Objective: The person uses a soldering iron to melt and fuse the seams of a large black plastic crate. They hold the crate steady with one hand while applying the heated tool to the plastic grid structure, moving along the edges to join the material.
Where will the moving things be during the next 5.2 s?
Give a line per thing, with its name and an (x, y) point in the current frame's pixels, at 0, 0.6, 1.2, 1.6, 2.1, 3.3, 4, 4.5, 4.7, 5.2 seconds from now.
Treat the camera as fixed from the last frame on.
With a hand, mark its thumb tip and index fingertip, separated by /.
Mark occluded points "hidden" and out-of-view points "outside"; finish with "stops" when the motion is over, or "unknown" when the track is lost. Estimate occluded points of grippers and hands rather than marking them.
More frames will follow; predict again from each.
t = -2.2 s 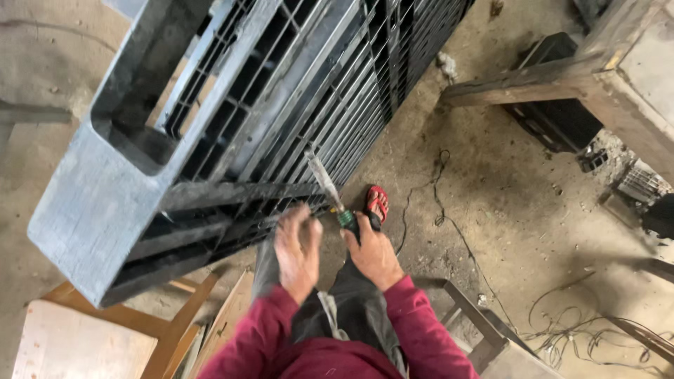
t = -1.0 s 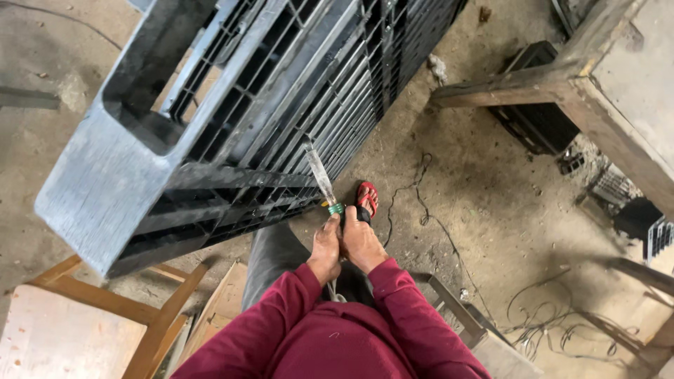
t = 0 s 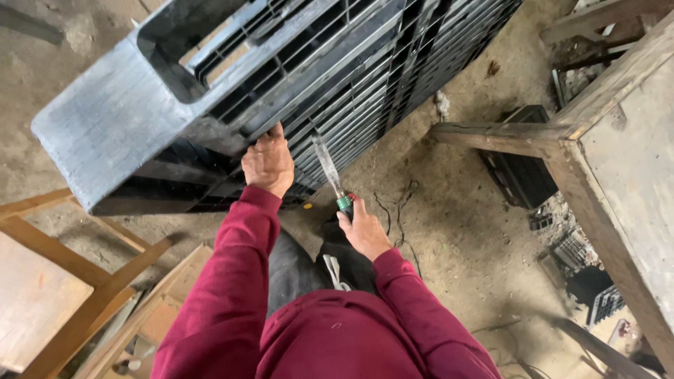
soldering iron with green and black handle: (339, 192) (344, 195) (345, 196) (339, 192) (337, 187) (327, 181) (331, 179) (329, 180) stops
left hand: (281, 144)/(273, 124) (288, 144)/(272, 118) (296, 147)/(279, 117) (326, 203)/(341, 217) (336, 186)/(343, 196) (324, 180)/(327, 197) (329, 180)/(333, 198) (325, 184)/(331, 198) (322, 185)/(327, 197) (323, 181)/(334, 198)
right hand: (339, 215)/(353, 200) (344, 220)/(357, 212) (342, 224)/(352, 209) (352, 206)/(344, 221) (340, 203)/(337, 209) (334, 194)/(329, 197) (342, 194)/(334, 202) (335, 192)/(328, 205) (336, 191)/(328, 201) (332, 195)/(327, 197)

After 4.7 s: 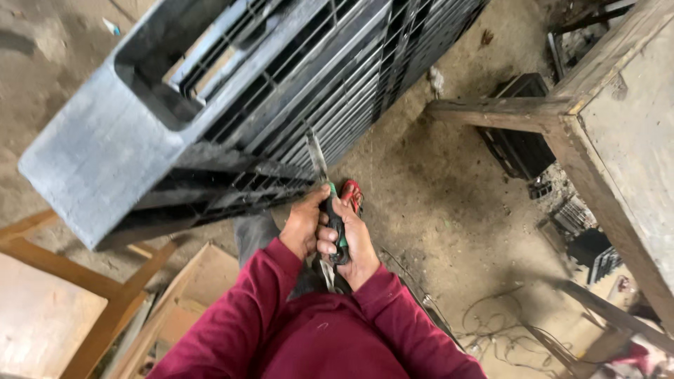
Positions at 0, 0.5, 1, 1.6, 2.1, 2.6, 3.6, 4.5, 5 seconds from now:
soldering iron with green and black handle: (327, 186) (324, 188) (334, 203) (353, 194) (345, 187) (355, 200) (318, 213) (296, 206) (285, 204)
left hand: (322, 192)/(328, 203) (322, 188)/(334, 204) (334, 207)/(347, 217) (353, 200)/(359, 205) (338, 190)/(346, 194) (351, 209)/(371, 219) (264, 177)/(231, 137) (306, 228)/(319, 228) (288, 218)/(305, 219)
right hand: (337, 200)/(330, 210) (333, 204)/(328, 206) (345, 221)/(337, 238) (368, 210)/(363, 227) (352, 202)/(346, 211) (361, 220)/(353, 233) (316, 247)/(329, 227) (301, 239)/(308, 209) (282, 239)/(296, 208)

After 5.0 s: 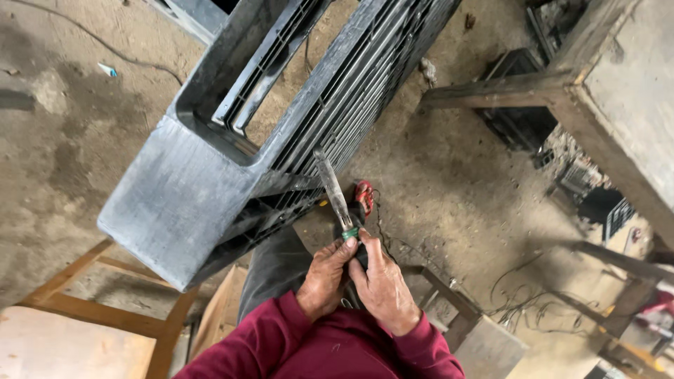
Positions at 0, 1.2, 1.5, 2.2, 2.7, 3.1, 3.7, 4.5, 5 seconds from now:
soldering iron with green and black handle: (348, 226) (298, 254) (294, 254) (293, 263) (293, 262) (293, 263) (299, 259) (302, 253) (320, 260)
left hand: (351, 239)/(365, 237) (313, 288)/(315, 278) (310, 278)/(305, 271) (309, 294)/(310, 284) (308, 289)/(296, 286) (307, 286)/(294, 287) (315, 281)/(299, 285) (323, 276)/(300, 273) (341, 277)/(323, 279)
right hand: (354, 260)/(362, 228) (310, 151)/(311, 140) (306, 150)/(303, 141) (309, 154)/(307, 146) (311, 157)/(309, 141) (312, 158)/(311, 146) (309, 159)/(312, 155) (306, 155)/(310, 145) (307, 164)/(312, 150)

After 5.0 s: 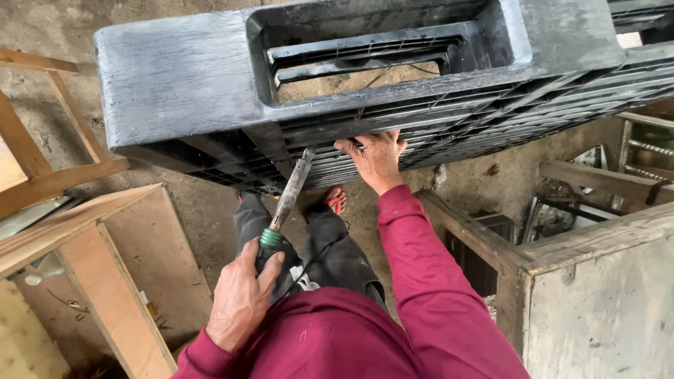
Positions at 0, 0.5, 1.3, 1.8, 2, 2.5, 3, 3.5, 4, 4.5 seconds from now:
soldering iron with green and black handle: (275, 227) (270, 227) (265, 222) (266, 220) (265, 219) (264, 228) (259, 227) (259, 222) (260, 222) (283, 226)
left hand: (279, 257)/(262, 244) (277, 257)/(257, 240) (267, 253)/(245, 246) (270, 254)/(259, 245) (265, 256)/(268, 248) (268, 259)/(247, 250) (263, 258)/(242, 253) (264, 252)/(242, 250) (264, 258)/(263, 247) (285, 258)/(266, 249)
right hand: (335, 147)/(347, 141) (335, 150)/(346, 143) (335, 149)/(346, 140) (336, 149)/(347, 139) (336, 147)/(346, 137) (336, 150)/(342, 145) (329, 150)/(326, 150) (327, 151)/(328, 147) (329, 149)/(327, 148) (360, 147)/(358, 133)

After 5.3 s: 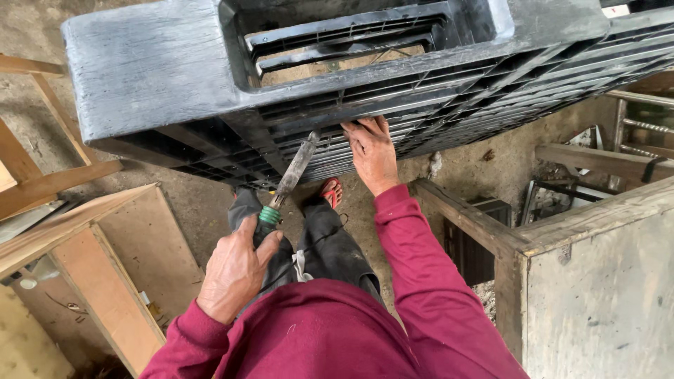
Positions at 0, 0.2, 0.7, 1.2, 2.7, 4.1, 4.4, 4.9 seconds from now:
left hand: (278, 236)/(256, 233) (281, 236)/(260, 232) (283, 235)/(262, 231) (282, 245)/(275, 241) (274, 236)/(254, 232) (277, 236)/(260, 232) (277, 232)/(255, 227) (275, 229)/(252, 227)

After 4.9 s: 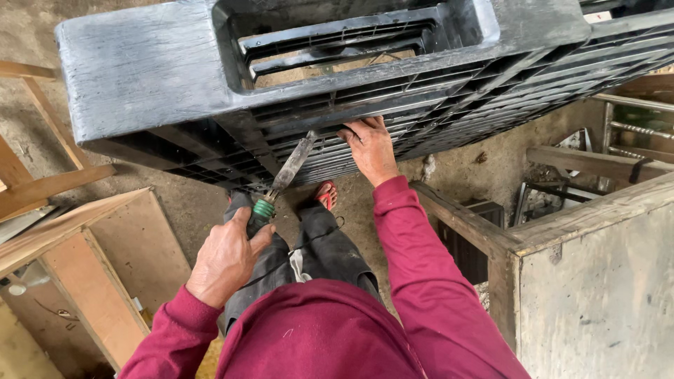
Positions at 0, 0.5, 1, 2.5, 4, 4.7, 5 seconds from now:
soldering iron with green and black handle: (269, 200) (274, 206) (328, 240) (366, 176) (335, 188) (331, 187) (329, 187)
left hand: (273, 227)/(249, 225) (277, 235)/(258, 241) (314, 278)/(309, 225) (272, 158)/(244, 130) (339, 207)/(353, 214) stops
right hand: (340, 133)/(342, 123) (349, 151)/(355, 129) (312, 262)/(301, 244) (376, 211)/(384, 171) (340, 228)/(357, 182) (339, 227)/(352, 182) (337, 228)/(350, 182)

